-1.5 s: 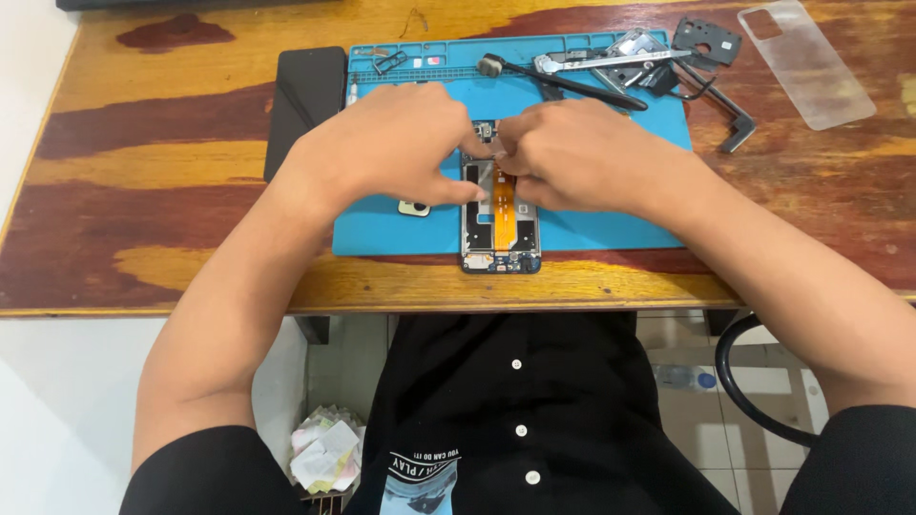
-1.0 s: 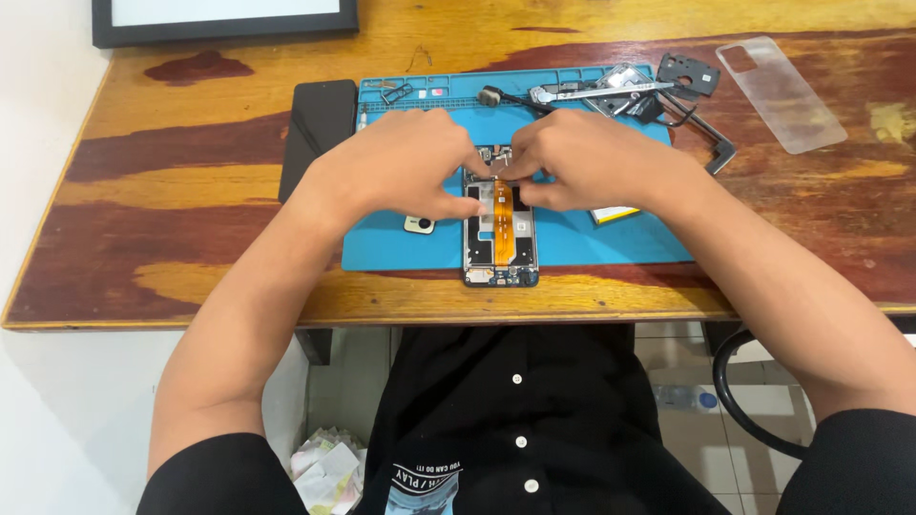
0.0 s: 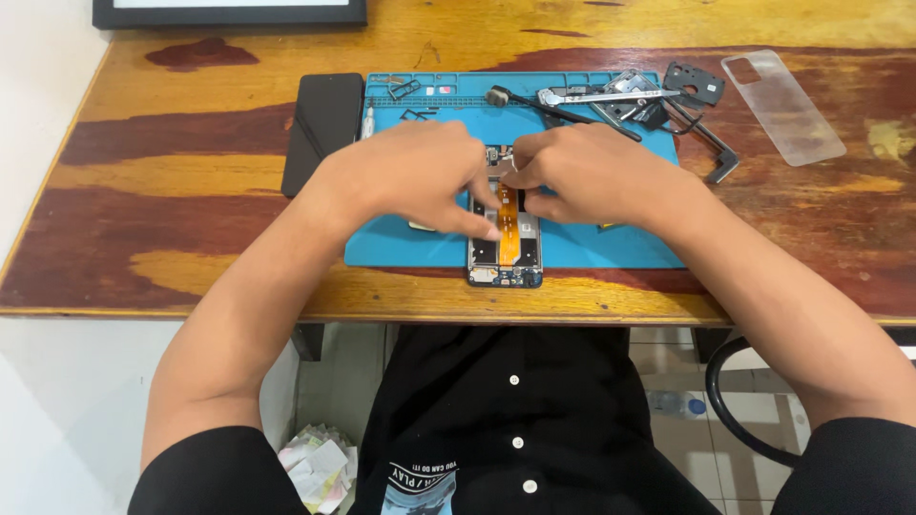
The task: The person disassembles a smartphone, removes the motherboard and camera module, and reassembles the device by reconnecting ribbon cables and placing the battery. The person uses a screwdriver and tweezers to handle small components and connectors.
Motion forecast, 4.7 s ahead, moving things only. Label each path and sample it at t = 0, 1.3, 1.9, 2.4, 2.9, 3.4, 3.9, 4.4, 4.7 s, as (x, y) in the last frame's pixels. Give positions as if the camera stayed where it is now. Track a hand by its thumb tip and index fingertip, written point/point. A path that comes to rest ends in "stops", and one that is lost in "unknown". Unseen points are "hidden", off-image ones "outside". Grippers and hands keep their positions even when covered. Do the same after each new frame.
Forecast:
left hand: (486, 241)/(483, 208) (492, 206)/(487, 174) (484, 207)/(488, 166) (488, 204)/(490, 170) (480, 202)/(491, 166) (481, 203)/(489, 165) (481, 203)/(487, 163) (482, 202)/(490, 172) (484, 202)/(484, 176)
right hand: (530, 207)/(507, 187) (525, 190)/(521, 176) (534, 194)/(508, 175) stops

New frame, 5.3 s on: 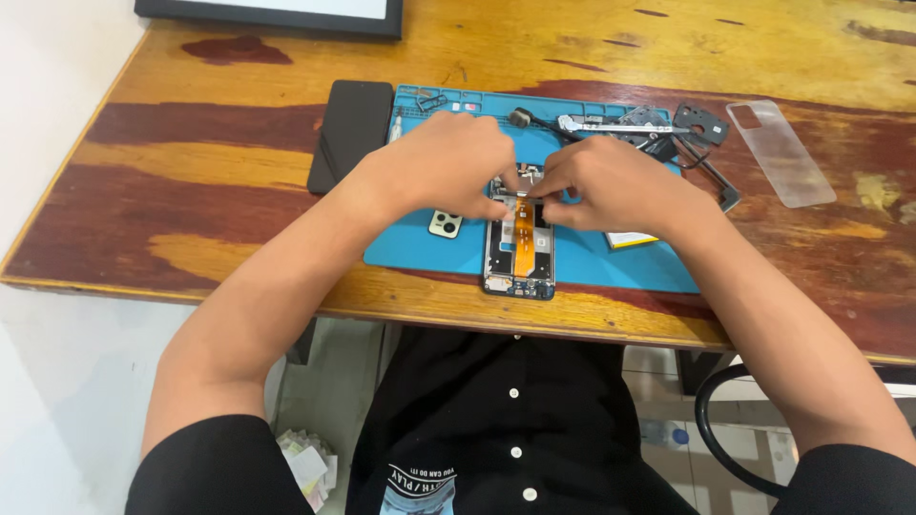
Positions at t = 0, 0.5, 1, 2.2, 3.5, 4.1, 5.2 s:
white phone battery with yellow edges: (628, 236) (628, 236) (628, 236) (628, 236) (628, 236) (608, 217) (532, 132)
silver metal strip: (624, 127) (624, 127) (624, 127) (584, 128) (627, 112) (647, 129) (647, 129)
left hand: (502, 219)/(509, 190) (509, 229)/(514, 198) (514, 253)/(512, 188) (471, 136)/(470, 125) (477, 156)/(479, 123) (493, 150)/(496, 112) (548, 129)/(547, 106)
right hand: (555, 214)/(531, 198) (555, 212)/(530, 201) (539, 276)/(519, 267) (584, 149)/(585, 138) (644, 124)/(636, 113) (600, 223)/(620, 193) (562, 117)/(568, 92)

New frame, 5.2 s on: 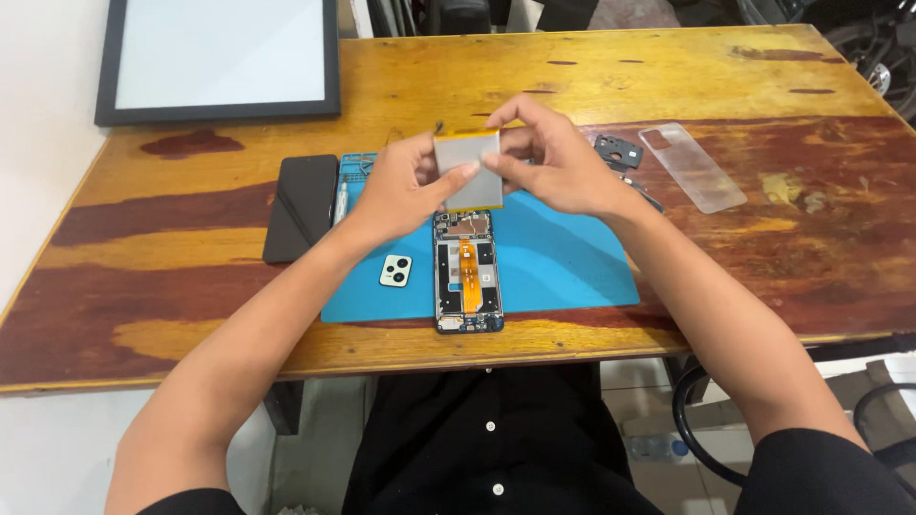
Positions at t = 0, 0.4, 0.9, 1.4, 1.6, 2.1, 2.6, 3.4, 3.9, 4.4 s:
white phone battery with yellow edges: (468, 170) (466, 179) (470, 194) stops
small dark flex connector: hidden hidden hidden hidden (536, 109) (491, 170) (491, 167) (493, 179) stops
left hand: (477, 167)/(478, 146) (470, 179)/(464, 172) (475, 211)/(473, 169) (484, 221)/(472, 168) (485, 221)/(473, 174) (485, 222)/(469, 165) (485, 222)/(468, 163) (484, 223)/(466, 160) (484, 222)/(470, 168) (483, 221)/(470, 170)
right hand: (491, 154)/(493, 131) (566, 153)/(566, 131) (562, 160)/(562, 153) (551, 160)/(551, 152) (543, 122)/(546, 115) (502, 179)/(493, 168) (505, 175)/(507, 166) (505, 185)/(536, 170) (514, 183)/(529, 172) (513, 182)/(536, 170)

